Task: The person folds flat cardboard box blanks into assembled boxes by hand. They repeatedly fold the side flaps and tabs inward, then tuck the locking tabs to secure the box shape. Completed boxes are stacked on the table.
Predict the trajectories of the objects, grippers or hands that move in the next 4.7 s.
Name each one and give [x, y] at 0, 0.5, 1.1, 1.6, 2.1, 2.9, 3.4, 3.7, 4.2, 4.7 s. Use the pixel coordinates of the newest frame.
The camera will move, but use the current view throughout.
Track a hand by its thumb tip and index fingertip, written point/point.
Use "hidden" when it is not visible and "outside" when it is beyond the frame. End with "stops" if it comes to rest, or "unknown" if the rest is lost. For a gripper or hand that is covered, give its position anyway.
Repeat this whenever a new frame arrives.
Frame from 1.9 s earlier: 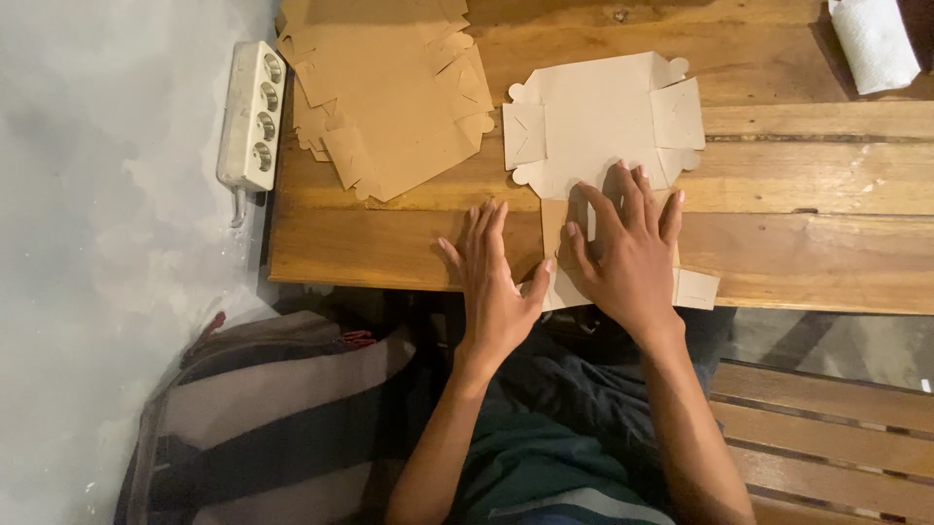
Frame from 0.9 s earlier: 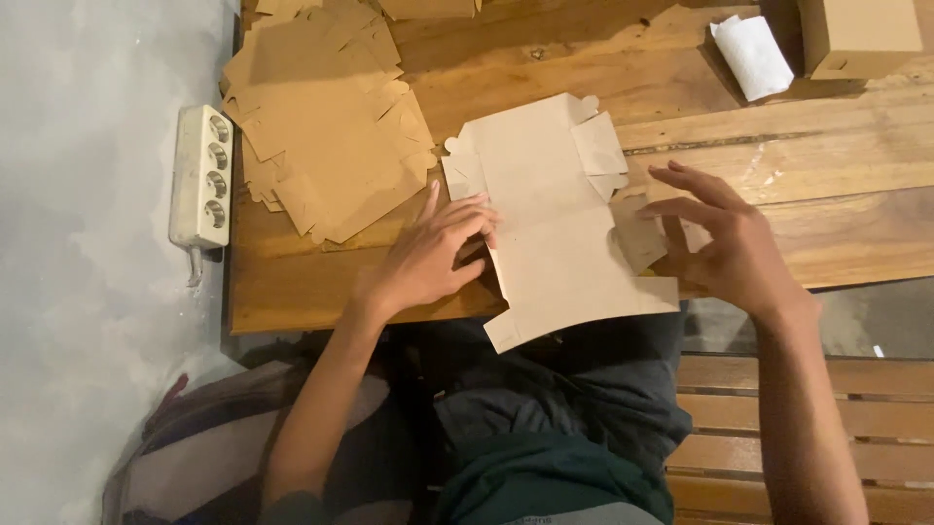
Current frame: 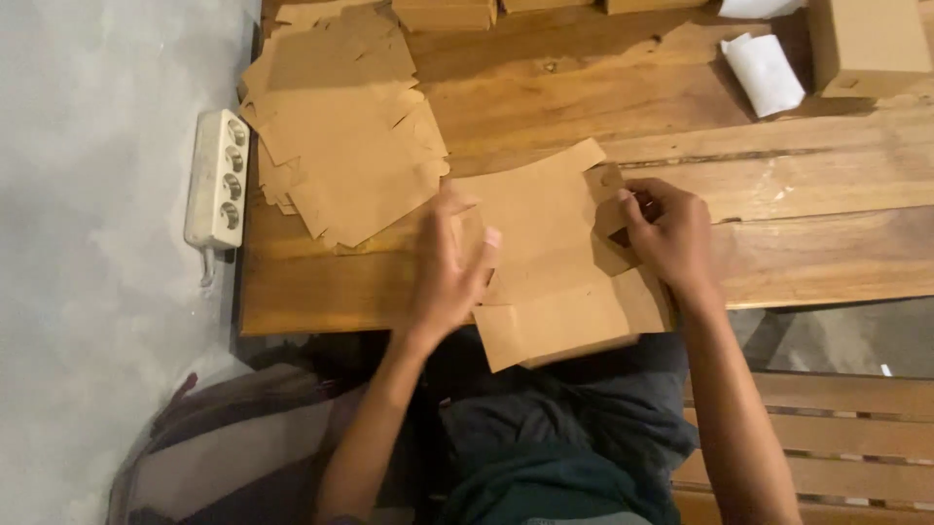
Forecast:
brown and white cardboard box blank: [558, 277] [559, 273] [544, 278] stops
left hand: [495, 232]/[470, 196] [592, 277]/[582, 209] [570, 288]/[566, 236] [564, 269]/[563, 236] [565, 264]/[564, 233] [575, 275]/[566, 235] [595, 300]/[565, 236] [601, 309]/[564, 235] [591, 324]/[567, 236] [592, 324]/[569, 240]
right hand: [625, 193]/[626, 188] [595, 224]/[593, 219] [571, 251]/[609, 191] [566, 219]/[594, 173] [568, 193]/[599, 147] [581, 252]/[603, 190] [570, 200]/[602, 146] [582, 221]/[604, 177] [585, 225]/[601, 187] [583, 262]/[608, 218]

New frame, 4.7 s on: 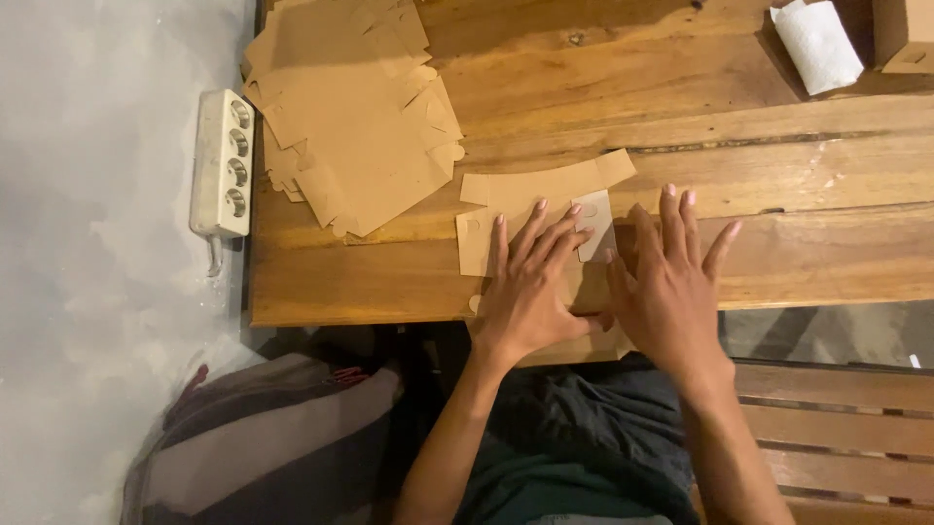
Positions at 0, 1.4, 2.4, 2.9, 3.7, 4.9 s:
right hand: [607, 257]/[635, 209] [607, 230]/[651, 174] [603, 194]/[650, 141] [606, 211]/[651, 155] [607, 216]/[650, 163] [615, 245]/[655, 192]

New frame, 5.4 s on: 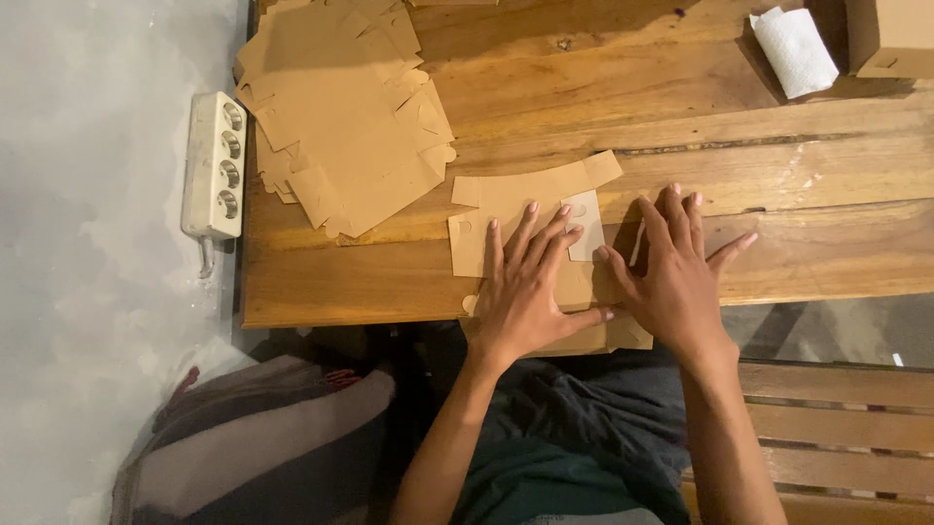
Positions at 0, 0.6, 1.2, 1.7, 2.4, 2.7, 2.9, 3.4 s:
left hand: [616, 319]/[580, 234] [617, 319]/[580, 233] [551, 281]/[530, 231] [495, 279]/[446, 237] [494, 274]/[496, 250] [484, 257]/[463, 215] [480, 237]/[453, 192] [480, 234]/[450, 183]
right hand: [605, 252]/[641, 200] [594, 196]/[630, 145] [607, 266]/[588, 178] [561, 259]/[539, 213] [499, 264]/[537, 210] stops

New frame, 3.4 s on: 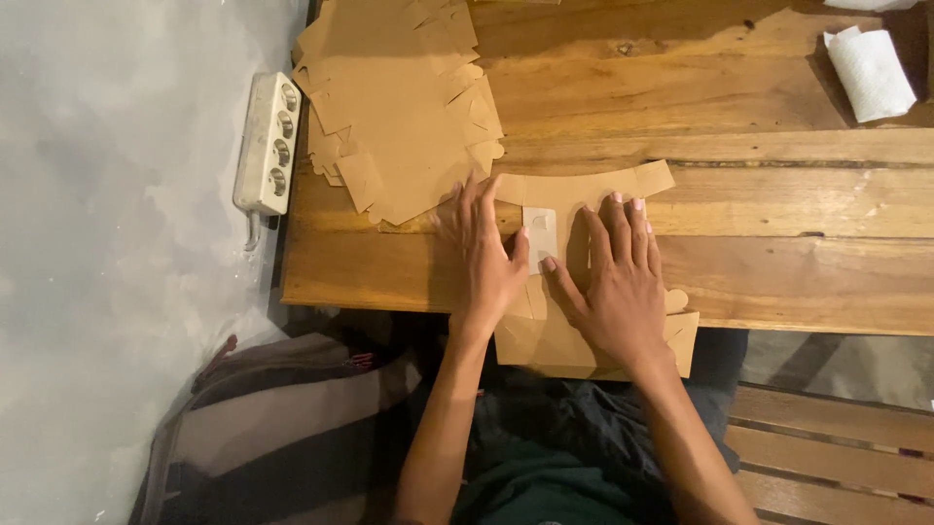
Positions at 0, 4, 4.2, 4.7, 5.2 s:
left hand: [523, 232]/[499, 178] [526, 220]/[509, 195] [524, 204]/[512, 186] [519, 218]/[503, 188] [525, 265]/[501, 232]

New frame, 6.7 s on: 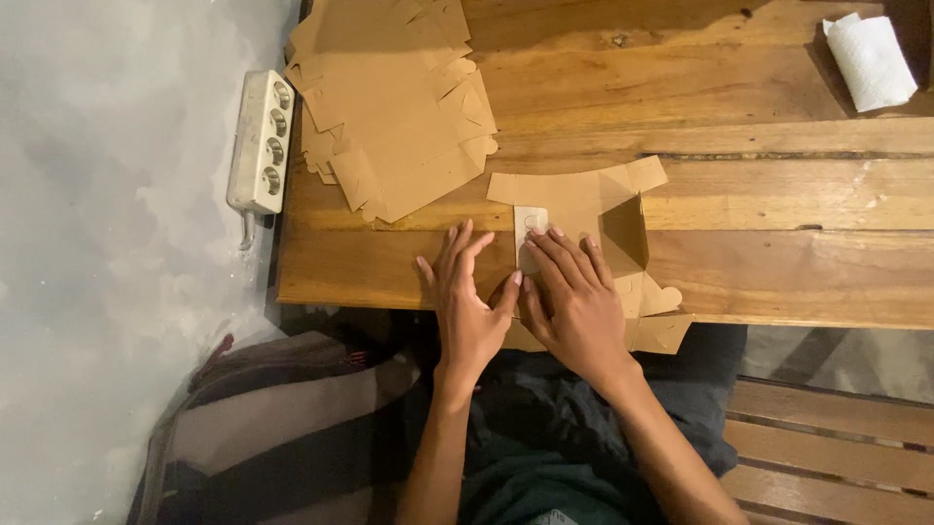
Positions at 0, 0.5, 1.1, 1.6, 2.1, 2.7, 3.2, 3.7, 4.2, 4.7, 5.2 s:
brown and white cardboard box blank: [579, 267] [580, 267] [581, 268] [583, 268] [591, 265] [587, 234] [655, 170] [618, 237] [609, 224] [594, 224] [593, 224]
left hand: [520, 276]/[493, 235] [520, 236]/[492, 196] [519, 236]/[495, 195] [524, 266]/[506, 230] [561, 263]/[520, 229] [540, 187]/[531, 209] [598, 182]/[616, 177] [524, 261]/[557, 274] [629, 230]/[611, 149] [626, 194]/[605, 154] [628, 212]/[596, 128]
right hand: [524, 282]/[524, 245] [523, 281]/[524, 245] [546, 281]/[537, 250] [548, 283]/[538, 258] [610, 280]/[603, 248] [620, 301]/[621, 267] [708, 301]/[714, 268] [804, 255]/[785, 226] [699, 195]/[684, 186] [650, 217]/[649, 200] [637, 210]/[697, 151]

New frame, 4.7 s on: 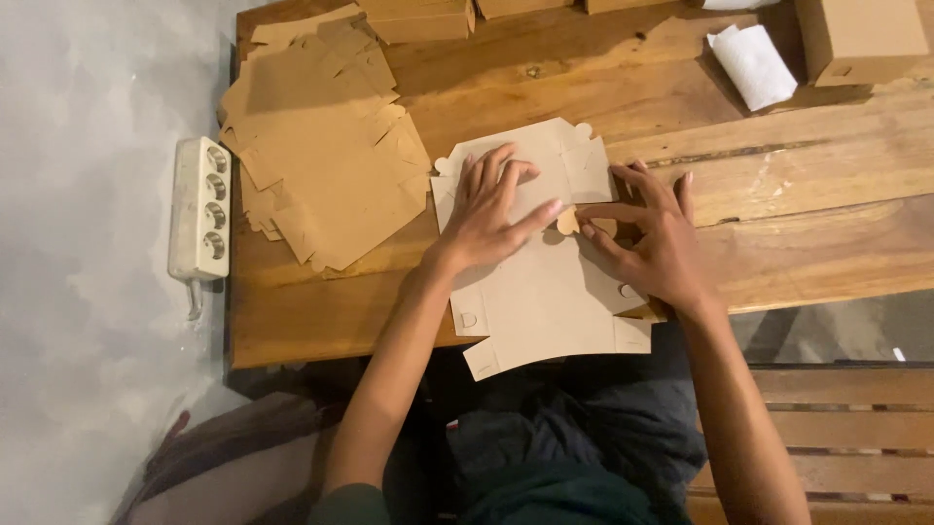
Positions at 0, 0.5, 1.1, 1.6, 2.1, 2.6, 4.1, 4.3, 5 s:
left hand: [559, 213]/[536, 178] [565, 230]/[524, 155] [564, 220]/[511, 146] stops
right hand: [585, 232]/[582, 217] [572, 227]/[618, 165] [570, 216]/[625, 151] [567, 214]/[626, 151] [561, 202]/[619, 127] [574, 233]/[626, 165] [561, 199]/[613, 144] [560, 189]/[608, 135] [567, 215]/[611, 163]

